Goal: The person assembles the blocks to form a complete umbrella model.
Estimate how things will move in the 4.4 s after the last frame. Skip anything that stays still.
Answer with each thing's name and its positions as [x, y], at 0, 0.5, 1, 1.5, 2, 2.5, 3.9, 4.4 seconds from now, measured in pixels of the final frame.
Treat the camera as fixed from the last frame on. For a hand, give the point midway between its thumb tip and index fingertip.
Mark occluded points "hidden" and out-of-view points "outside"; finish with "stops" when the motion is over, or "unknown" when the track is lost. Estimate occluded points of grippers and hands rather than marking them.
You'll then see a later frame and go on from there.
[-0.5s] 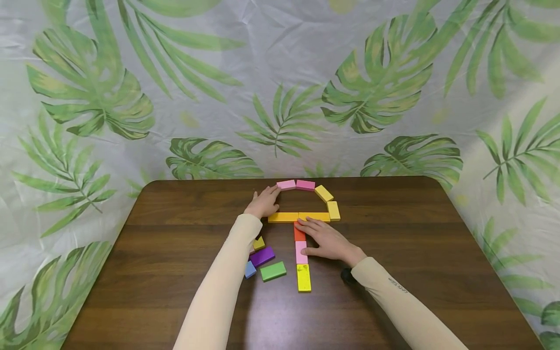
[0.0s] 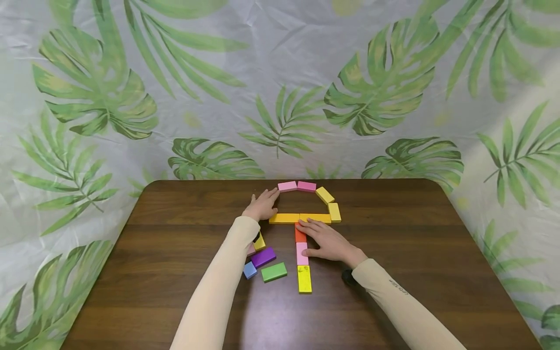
pale yellow block: [259, 241] [259, 241] [259, 241] [259, 241] [259, 241] [259, 239] [256, 233] [257, 221]
left hand: [283, 199] [286, 197] [276, 201] [265, 215] [260, 232] [263, 238] [262, 232] [263, 220]

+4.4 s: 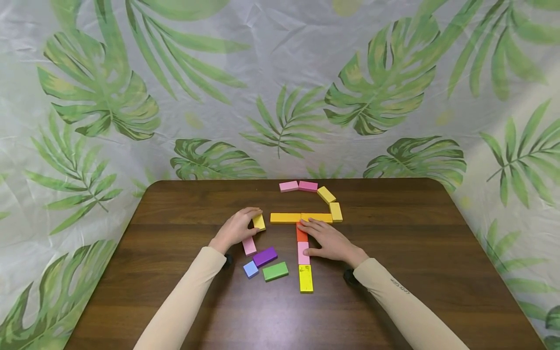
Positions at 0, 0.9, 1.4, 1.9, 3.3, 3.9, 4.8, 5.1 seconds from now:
pale yellow block: [258, 221] [261, 212] [262, 211] [264, 207] [273, 197] stops
left hand: [265, 220] [268, 211] [265, 223] [270, 217] [275, 205] [275, 204] [283, 196] [285, 195]

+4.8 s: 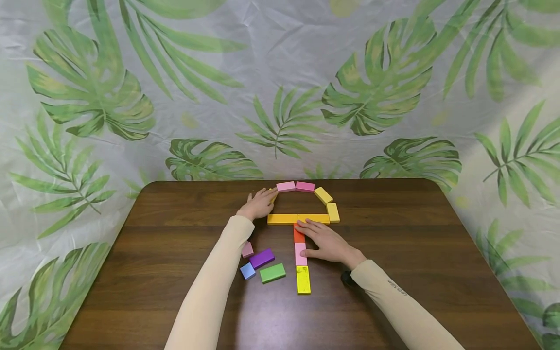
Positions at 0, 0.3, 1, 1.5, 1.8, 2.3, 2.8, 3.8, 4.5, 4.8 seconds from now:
light pink block: [247, 248] [247, 248] [247, 248] [247, 248] [247, 248] [247, 248] [247, 248] [248, 239] [255, 225] [258, 221]
left hand: [280, 196] [282, 196] [278, 197] [276, 199] [273, 202] [262, 218] [254, 239] [255, 237] [262, 223] [264, 219]

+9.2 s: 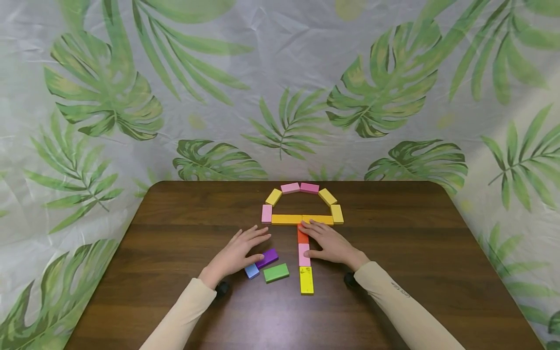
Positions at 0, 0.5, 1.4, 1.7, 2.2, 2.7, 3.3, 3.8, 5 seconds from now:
green block: [277, 272] [277, 272] [276, 282] [277, 285] [281, 296] [294, 305] [297, 308] stops
left hand: [272, 246] [279, 273] [280, 283] [281, 286] [285, 295] [297, 305] [301, 311] [304, 312] [273, 267]

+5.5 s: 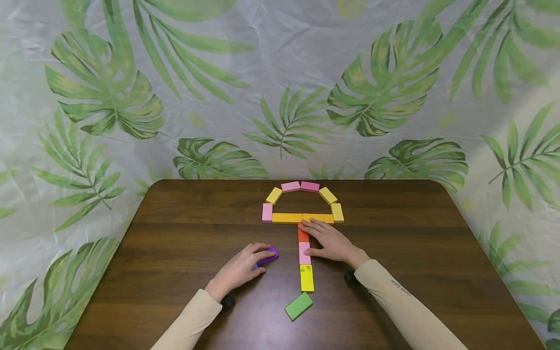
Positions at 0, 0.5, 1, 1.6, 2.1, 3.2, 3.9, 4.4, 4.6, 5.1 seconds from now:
purple block: [268, 257] [270, 257] [271, 258] [270, 276] [269, 292] [268, 308] [273, 308] [274, 304] stops
left hand: [275, 260] [277, 257] [278, 258] [276, 277] [275, 291] [273, 304] [278, 300] [278, 295] [278, 294] [264, 273]

